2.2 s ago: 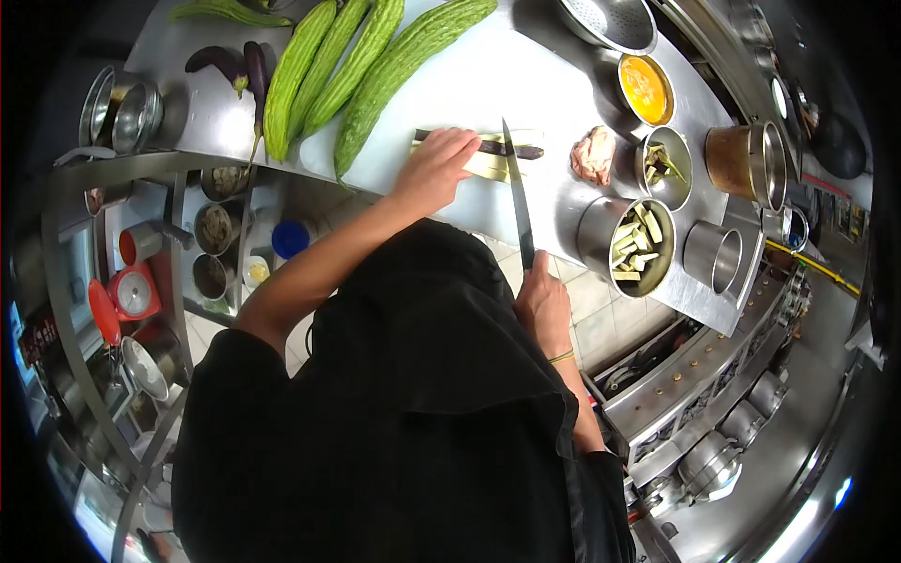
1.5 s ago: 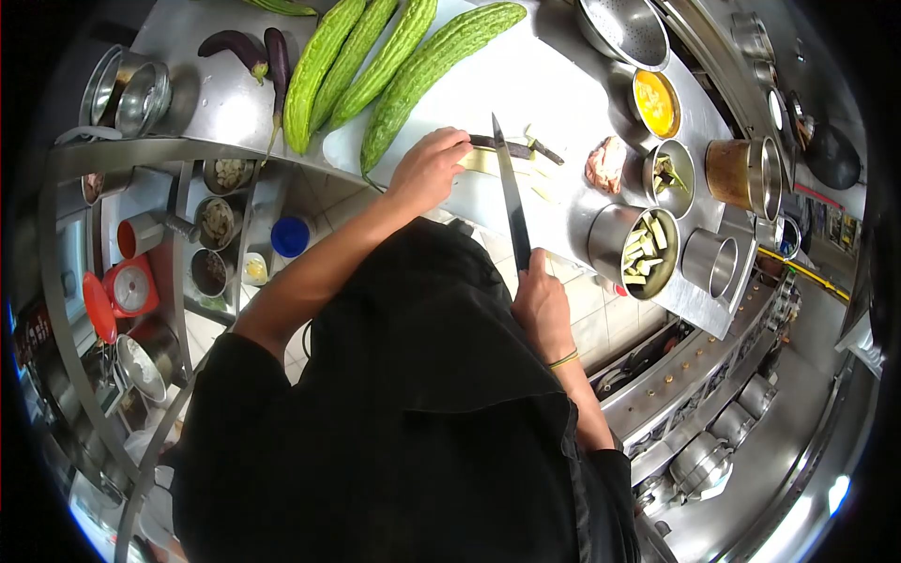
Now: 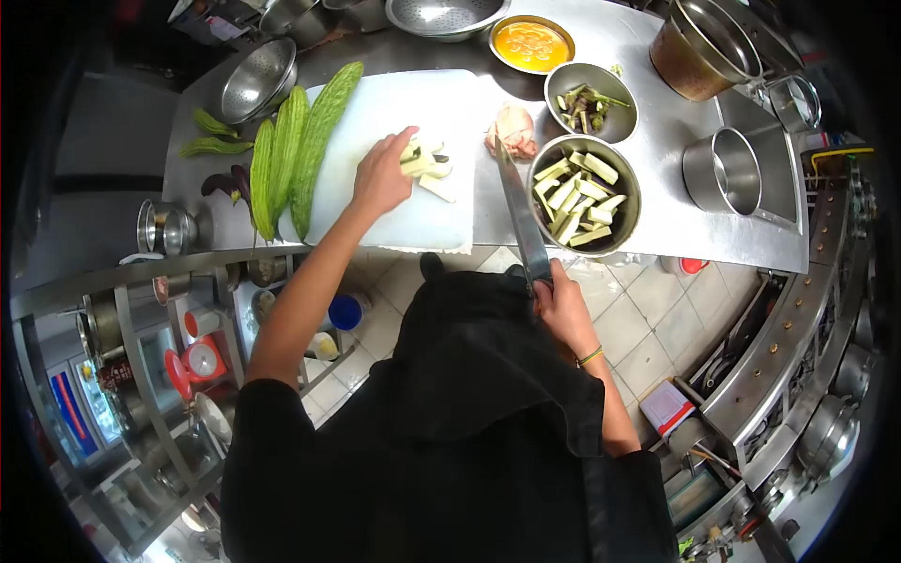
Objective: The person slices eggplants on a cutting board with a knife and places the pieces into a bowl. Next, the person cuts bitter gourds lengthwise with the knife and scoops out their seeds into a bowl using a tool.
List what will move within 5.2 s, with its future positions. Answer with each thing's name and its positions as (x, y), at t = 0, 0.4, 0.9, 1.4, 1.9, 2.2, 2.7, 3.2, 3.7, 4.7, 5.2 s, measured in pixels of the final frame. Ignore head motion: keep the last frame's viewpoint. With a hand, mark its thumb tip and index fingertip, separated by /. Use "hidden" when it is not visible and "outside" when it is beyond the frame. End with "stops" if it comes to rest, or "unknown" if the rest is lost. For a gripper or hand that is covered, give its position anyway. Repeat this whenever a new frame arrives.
large knife with orange handle: (531, 246) (541, 261) (541, 265) (552, 251) (606, 283) (467, 257) (452, 265) (473, 235) (482, 241) (423, 213) (385, 268)
sliced eggplant strips: (424, 165) (438, 172) (446, 157) (510, 163) hidden hidden hidden hidden hidden hidden hidden
long slender purple eggplant: (242, 186) (242, 186) (242, 186) (242, 186) (242, 186) (236, 182) (226, 120) (394, 178) (394, 178) (409, 172) (379, 191)
left hand: (404, 173)/(412, 132) (431, 204)/(440, 146) (435, 171)/(441, 140) (512, 180)/(510, 142) (363, 118)/(369, 104) (237, 178)/(234, 178) (231, 132)/(243, 100) (419, 184)/(421, 169) (418, 180)/(420, 168) (395, 177)/(395, 163) (367, 196)/(367, 191)
right hand: (538, 285)/(546, 278) (554, 297)/(562, 287) (550, 287)/(546, 274) (564, 286)/(569, 269) (597, 326)/(602, 322) (474, 291)/(482, 274) (445, 282)/(455, 283) (469, 237)/(467, 235) (479, 242)/(474, 242) (419, 216)/(418, 217) (376, 279)/(382, 277)

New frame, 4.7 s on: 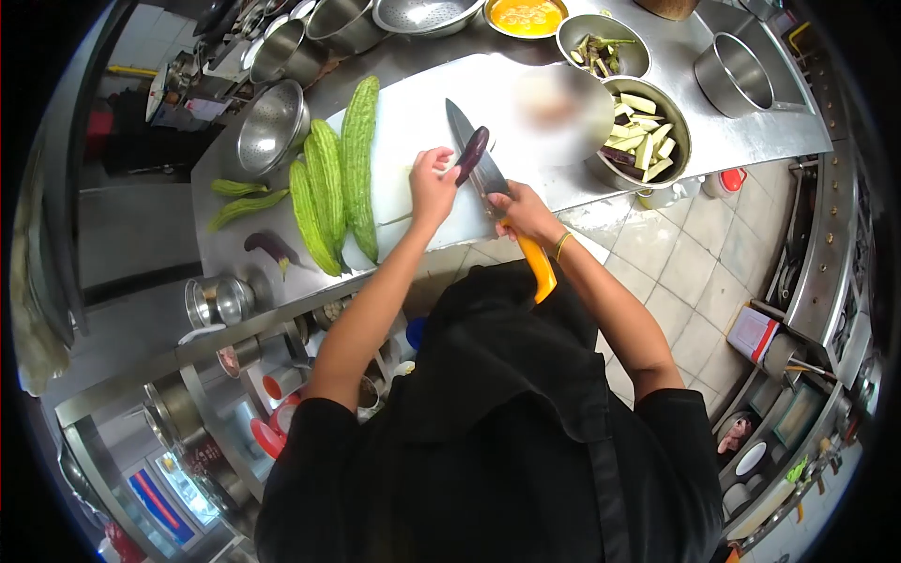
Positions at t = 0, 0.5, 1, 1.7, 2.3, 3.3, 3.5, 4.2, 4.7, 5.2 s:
large knife with orange handle: (496, 194) (474, 261) (457, 247) (539, 305) (571, 239) (549, 226) (523, 215) (471, 236) (456, 250) (449, 259)
long slender purple eggplant: (466, 160) (442, 188) (425, 202) (442, 172) (471, 187) (465, 180) (464, 181) (448, 183) (450, 184) (436, 189)
left hand: (455, 169)/(450, 155) (432, 196)/(430, 191) (405, 219)/(405, 214) (423, 164)/(425, 159) (490, 182)/(496, 164) (495, 169)/(492, 158) (488, 174)/(488, 160) (440, 196)/(439, 187) (426, 202)/(426, 193) (397, 218)/(396, 219)
right hand: (493, 197)/(491, 200) (469, 274)/(472, 271) (447, 249)/(454, 247) (533, 322)/(537, 323) (577, 259)/(578, 262) (557, 241)/(546, 234) (526, 228)/(521, 222) (469, 244)/(473, 246) (452, 262)/(456, 256) (449, 272)/(451, 267)

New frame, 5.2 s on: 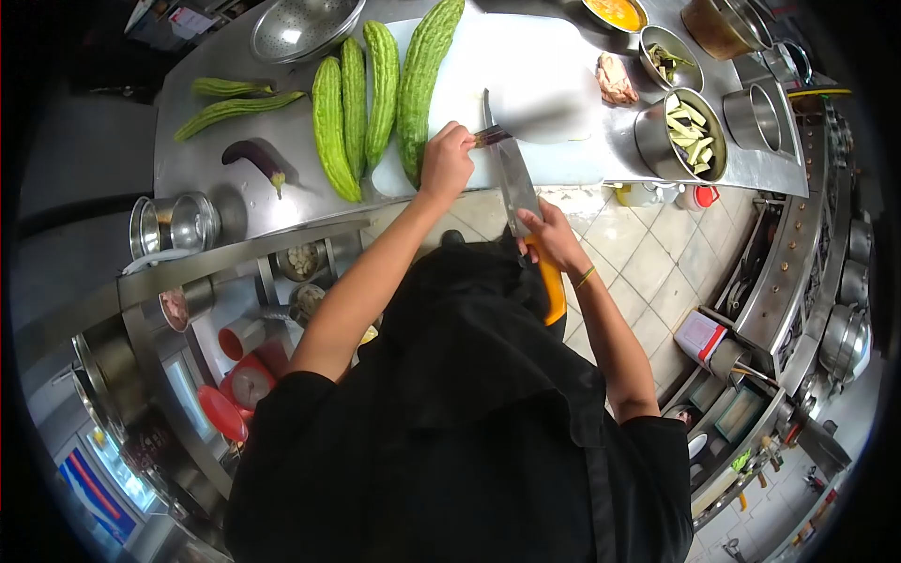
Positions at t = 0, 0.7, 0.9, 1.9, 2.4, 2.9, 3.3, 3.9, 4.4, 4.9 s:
large knife with orange handle: (520, 200) (549, 213) (539, 199) (658, 167) (631, 144) (588, 153) (581, 127) (643, 146) (657, 154) (647, 163)
long slender purple eggplant: (524, 124) (534, 121) (537, 119) (552, 111) (541, 107) (537, 107) (529, 105) (530, 118) (564, 92) (573, 89)
left hand: (468, 142)/(469, 142) (485, 142)/(494, 130) (485, 139)/(493, 129) (562, 145)/(561, 91) (555, 121)/(549, 86) (523, 124)/(530, 110) (518, 119)/(519, 103) (514, 141)/(513, 124) (573, 114)/(556, 65) (584, 106)/(563, 69)
right hand: (520, 212)/(515, 209) (569, 248)/(573, 236) (558, 239)/(560, 223) (670, 203)/(672, 196) (642, 175)/(646, 165) (610, 188)/(612, 178) (602, 165)/(608, 151) (653, 182)/(659, 174) (666, 195)/(673, 189) (655, 196)/(661, 184)

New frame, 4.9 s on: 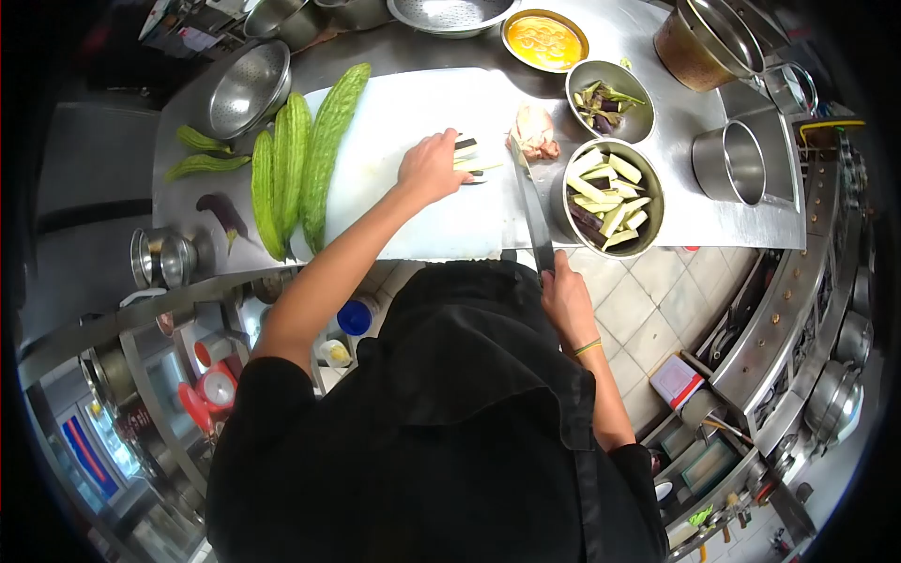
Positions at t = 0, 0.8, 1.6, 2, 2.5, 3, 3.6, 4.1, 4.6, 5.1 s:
large knife with orange handle: (541, 236) (481, 235) (419, 234) (398, 212) (514, 230) (544, 241) (557, 249) (559, 254) (504, 237) (459, 243)
long slender purple eggplant: (459, 159) (389, 178) (359, 185) (363, 180) (387, 176) (450, 147) (466, 162) (626, 171) hidden hidden
curved purple eggplant: (222, 210) (222, 210) (222, 210) (222, 210) (222, 210) (222, 210) (222, 210) (222, 210) (222, 210) (210, 196)
left hand: (469, 178)/(452, 136) (386, 207)/(376, 165) (355, 205)/(345, 174) (354, 200)/(355, 187) (382, 178)/(383, 166) (447, 150)/(453, 121) (466, 184)/(481, 157) (620, 199)/(636, 148) (256, 175)/(253, 162) (215, 203)/(197, 200)
right hand: (545, 274)/(556, 260) (500, 274)/(506, 256) (445, 275)/(450, 262) (422, 248)/(425, 231) (515, 265)/(524, 243) (550, 281)/(556, 263) (568, 279)/(573, 269) (564, 285)/(572, 272) (514, 284)/(517, 277) (460, 283)/(472, 276)

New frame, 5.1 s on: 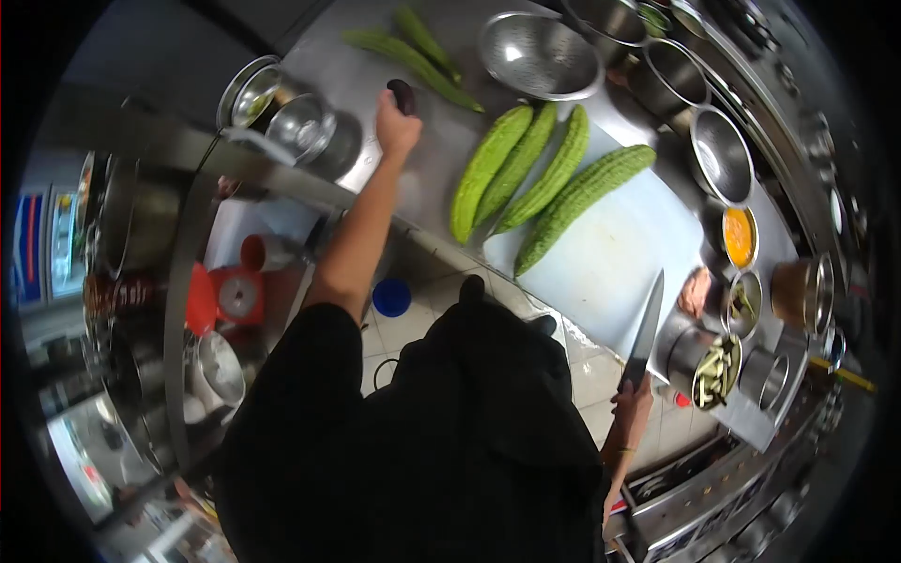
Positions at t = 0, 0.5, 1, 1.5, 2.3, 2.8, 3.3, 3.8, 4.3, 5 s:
large knife with orange handle: (641, 352) (667, 357) (661, 358) (652, 340) (630, 326) (599, 334) (566, 355) (631, 429) (649, 402) (663, 348)
curved purple eggplant: (401, 101) (633, 298) (638, 300) (637, 306) (629, 299) (627, 303) (629, 303) (632, 294) (635, 320) (634, 321)
left hand: (410, 117)/(389, 94) (626, 306)/(651, 309) (641, 315)/(655, 310) (643, 317)/(656, 312) (596, 296)/(603, 287) (582, 295)/(579, 290) (583, 292)/(579, 286) (644, 292)/(639, 283) (648, 337)/(662, 333) (644, 337)/(662, 331)
right hand: (628, 382)/(631, 378) (663, 361)/(651, 364) (663, 360)/(653, 363) (654, 345)/(644, 344) (628, 331)/(619, 334) (594, 335)/(587, 341) (559, 367)/(557, 367) (622, 443)/(615, 440) (641, 420)/(640, 422) (658, 357)/(655, 359)

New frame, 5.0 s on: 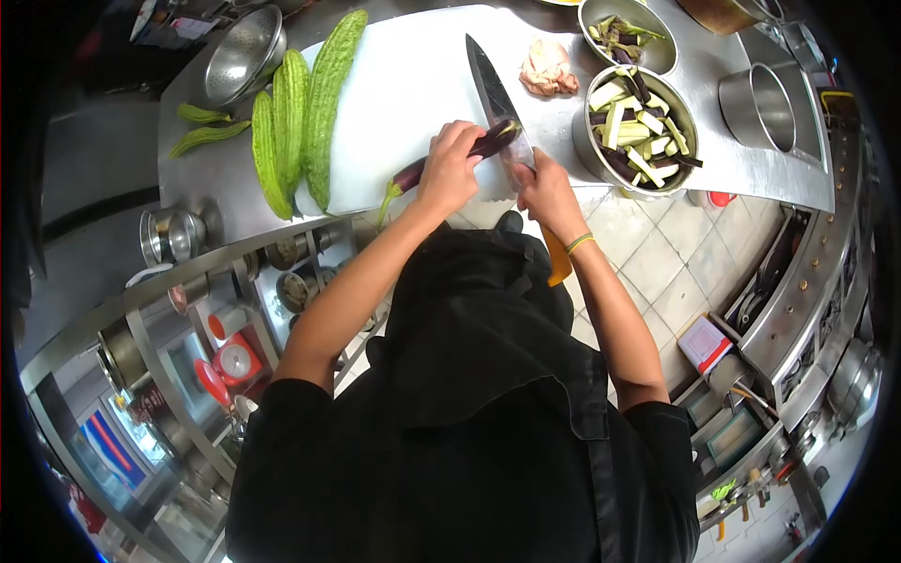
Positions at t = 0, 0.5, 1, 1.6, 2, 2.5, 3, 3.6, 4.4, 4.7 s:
large knife with orange handle: (517, 152) (505, 213) (451, 238) (421, 209) (396, 237) (435, 266) (415, 211) (538, 203) (541, 143) (514, 126)
curved purple eggplant: (455, 153) (454, 158) (441, 160) (420, 162) (420, 167) (433, 139) (439, 122) (479, 113) (413, 111) (393, 119)
left hand: (477, 159)/(484, 137) (463, 160)/(472, 143) (411, 170)/(413, 159) (364, 184)/(359, 180) (360, 179)/(356, 183) (377, 166)/(374, 161) (382, 158)/(381, 156) (580, 27)/(566, 18) (449, 122)/(421, 85) (445, 129)/(412, 86)
right hand: (515, 167)/(525, 171) (508, 235)/(510, 238) (444, 255)/(448, 255) (411, 220)/(419, 222) (391, 250)/(397, 256) (440, 311)/(450, 301) (432, 253)/(436, 242) (561, 251)/(572, 245) (565, 181)/(569, 168) (547, 159)/(546, 147)

